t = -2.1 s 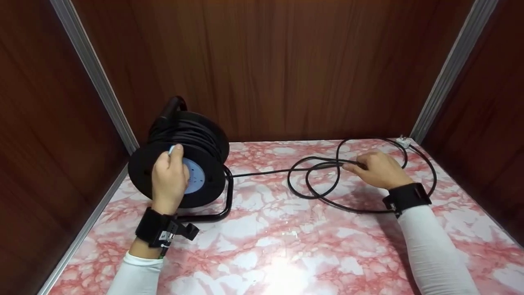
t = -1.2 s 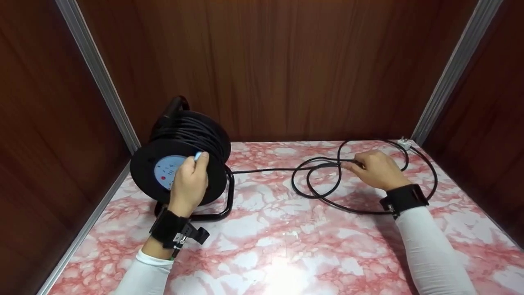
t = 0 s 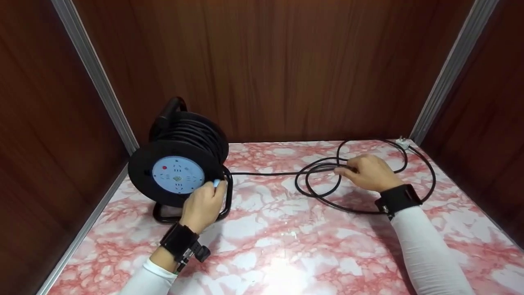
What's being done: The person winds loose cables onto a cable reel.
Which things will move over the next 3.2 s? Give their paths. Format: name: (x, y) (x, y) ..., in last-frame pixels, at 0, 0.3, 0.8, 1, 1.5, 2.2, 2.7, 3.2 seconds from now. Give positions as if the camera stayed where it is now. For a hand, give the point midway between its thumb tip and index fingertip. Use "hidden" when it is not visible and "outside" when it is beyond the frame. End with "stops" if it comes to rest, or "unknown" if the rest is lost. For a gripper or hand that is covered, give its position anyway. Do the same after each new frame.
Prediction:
left hand: (224, 187) (224, 192) (220, 197) (219, 198) (214, 202) (204, 206) (200, 207) (192, 207)

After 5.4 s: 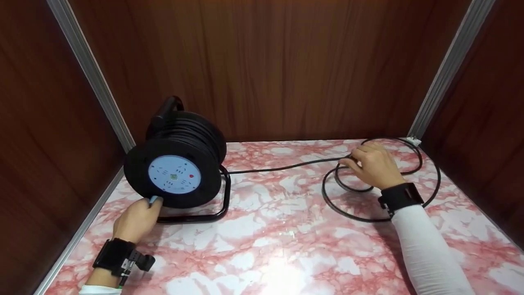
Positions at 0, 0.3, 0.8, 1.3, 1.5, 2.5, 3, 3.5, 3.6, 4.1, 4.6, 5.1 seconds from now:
black cable with white plug: (349, 157) (345, 163) (342, 163) (335, 166) (332, 168) (332, 166) (331, 169) (330, 169) (332, 164) (333, 166) (335, 167) (342, 168)
left hand: (161, 204) (151, 197) (141, 180) (140, 164) (142, 161) (156, 154) (166, 151) (176, 151) (176, 152) (181, 152) (187, 154) (193, 156)
right hand: (352, 160) (347, 163) (344, 166) (336, 169) (331, 171) (332, 168) (331, 171) (330, 171) (331, 165) (335, 168) (339, 169) (345, 170)

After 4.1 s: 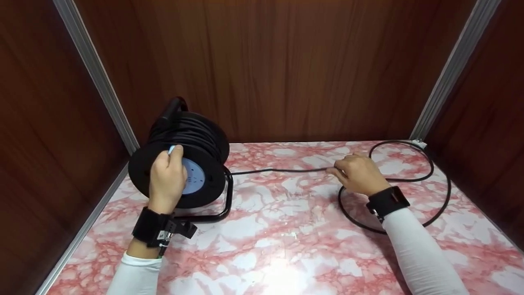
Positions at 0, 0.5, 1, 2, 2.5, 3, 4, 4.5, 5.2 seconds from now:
black cable with white plug: (336, 168) (337, 169) (344, 170) (345, 165) (342, 166) (341, 162) (347, 171) stops
left hand: (184, 153) (189, 155) (196, 157) (222, 178) (221, 195) (210, 204) (173, 205) (158, 199) (144, 178)
right hand: (337, 170) (342, 171) (348, 172) (346, 167) (339, 167) (342, 164) (348, 171) stops

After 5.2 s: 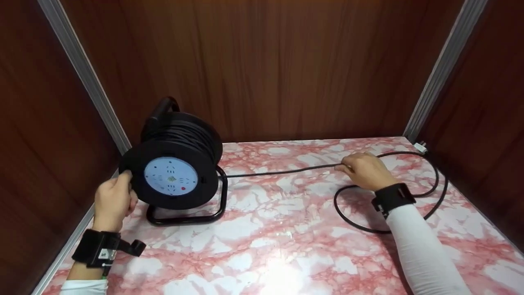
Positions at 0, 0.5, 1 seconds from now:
left hand: (135, 180) (145, 157) (161, 151)

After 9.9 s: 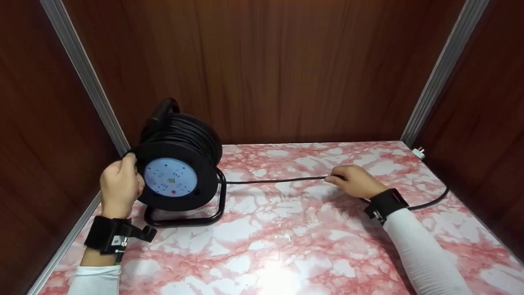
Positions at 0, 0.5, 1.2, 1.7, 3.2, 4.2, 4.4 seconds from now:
left hand: (140, 162) (154, 155) (169, 156) (189, 161) (216, 193) (212, 199) (211, 201)
right hand: (332, 178) (330, 178) (339, 171) (328, 181) (327, 181) (333, 177) (353, 174)

